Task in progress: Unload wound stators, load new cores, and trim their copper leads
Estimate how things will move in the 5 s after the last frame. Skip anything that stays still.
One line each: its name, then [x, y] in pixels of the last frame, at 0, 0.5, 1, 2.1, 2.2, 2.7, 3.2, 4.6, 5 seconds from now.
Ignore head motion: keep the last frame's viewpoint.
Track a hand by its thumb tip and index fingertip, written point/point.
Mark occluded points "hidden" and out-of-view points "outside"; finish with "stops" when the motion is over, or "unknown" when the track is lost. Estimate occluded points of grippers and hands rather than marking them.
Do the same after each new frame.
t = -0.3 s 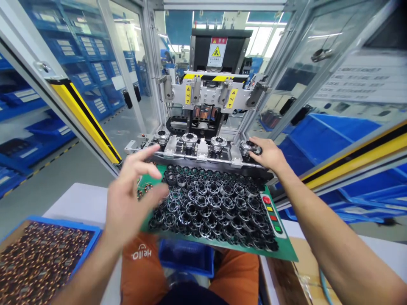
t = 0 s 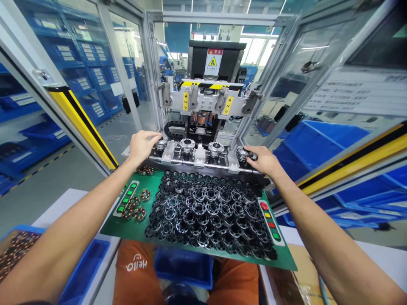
copper-wound stator: [127, 213] [127, 213] hidden hidden [90, 252] outside outside outside outside
left hand: [159, 136]/[160, 135] [164, 145]/[164, 138] [187, 151]/[187, 140] unknown

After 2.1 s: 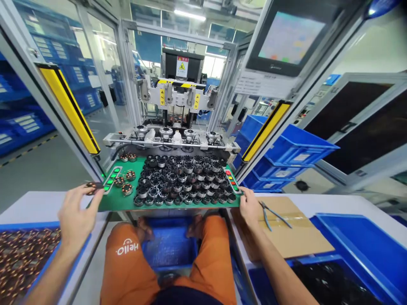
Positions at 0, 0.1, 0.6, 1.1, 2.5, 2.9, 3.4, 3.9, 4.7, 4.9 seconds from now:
copper-wound stator: hidden [90, 200] [160, 257] [179, 240] [187, 238] [178, 251] [182, 245] [181, 242] [180, 225] [182, 228]
right hand: [234, 191]/[237, 187] [234, 191]/[236, 187] [205, 232]/[203, 215] [181, 243]/[179, 229] [189, 240]/[187, 223] [180, 252]/[177, 231] [185, 244]/[183, 226] [181, 243]/[180, 223] [188, 228]/[188, 228] [192, 227]/[191, 228]

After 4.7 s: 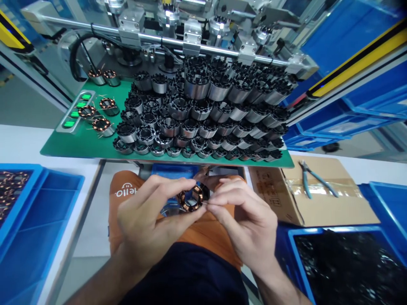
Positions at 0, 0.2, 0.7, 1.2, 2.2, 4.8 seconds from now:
copper-wound stator: [192, 197] [194, 203] [193, 204] [197, 209] [207, 230] [93, 167]
left hand: [206, 198]/[194, 183] [207, 201]/[200, 187] [219, 202]/[197, 187] [207, 203]/[198, 205] [199, 220]/[188, 206] [99, 174]/[100, 173]
right hand: [205, 201]/[207, 206] [214, 202]/[215, 206] [207, 205]/[206, 190] [205, 201]/[204, 199] [216, 230]/[223, 235] unknown

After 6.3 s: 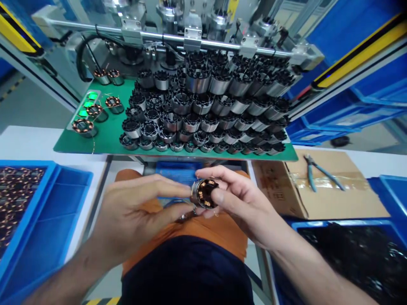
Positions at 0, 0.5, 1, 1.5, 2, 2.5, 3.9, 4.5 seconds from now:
copper-wound stator: [205, 193] [218, 185] [223, 197] [206, 201] [204, 212] [203, 204] [195, 199] [194, 200]
left hand: [196, 204]/[190, 192] [184, 203]/[185, 208] [190, 189]/[188, 196] [195, 191]/[193, 199] [216, 224]/[203, 185] [215, 204]/[206, 192] [209, 194]/[192, 202] [203, 198]/[206, 196]
right hand: [209, 193]/[196, 177] [220, 185]/[212, 168] [228, 199]/[214, 172] [209, 207]/[205, 177] [200, 216]/[199, 174] [243, 183]/[241, 185] [202, 190]/[202, 187] [205, 199]/[209, 200]

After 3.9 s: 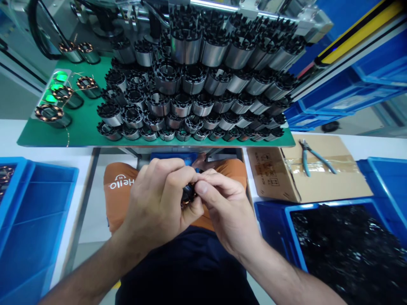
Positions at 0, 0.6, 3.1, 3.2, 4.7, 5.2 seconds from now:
copper-wound stator: [188, 192] [185, 195] [193, 214] [189, 216] [91, 122] [91, 122]
copper-wound stator: [67, 97] [67, 97] [67, 97] [67, 97] outside [191, 202]
left hand: [202, 186]/[184, 195] [196, 191]/[198, 189] [192, 222]/[207, 218] [182, 219]/[189, 209] [6, 75]/outside unknown
right hand: [194, 183]/[194, 179] [198, 192]/[203, 193] [222, 236]/[231, 230] unknown

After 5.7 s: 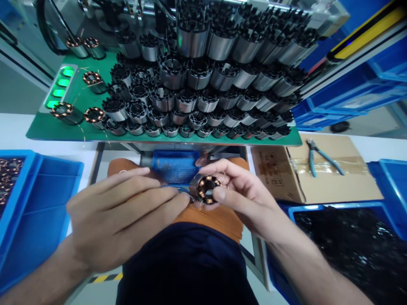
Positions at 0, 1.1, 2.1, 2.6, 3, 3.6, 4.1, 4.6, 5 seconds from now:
copper-wound stator: [206, 188] [209, 203] [202, 206] [191, 199] [184, 193] [179, 199] [171, 200] [186, 206] [181, 205]
right hand: [213, 190]/[203, 174] [209, 209]/[198, 172] [205, 211]/[193, 171] [226, 176]/[224, 186] [201, 196]/[205, 199] [196, 199]/[195, 184] [220, 180]/[216, 174] [190, 199]/[194, 192] [191, 201]/[197, 197]

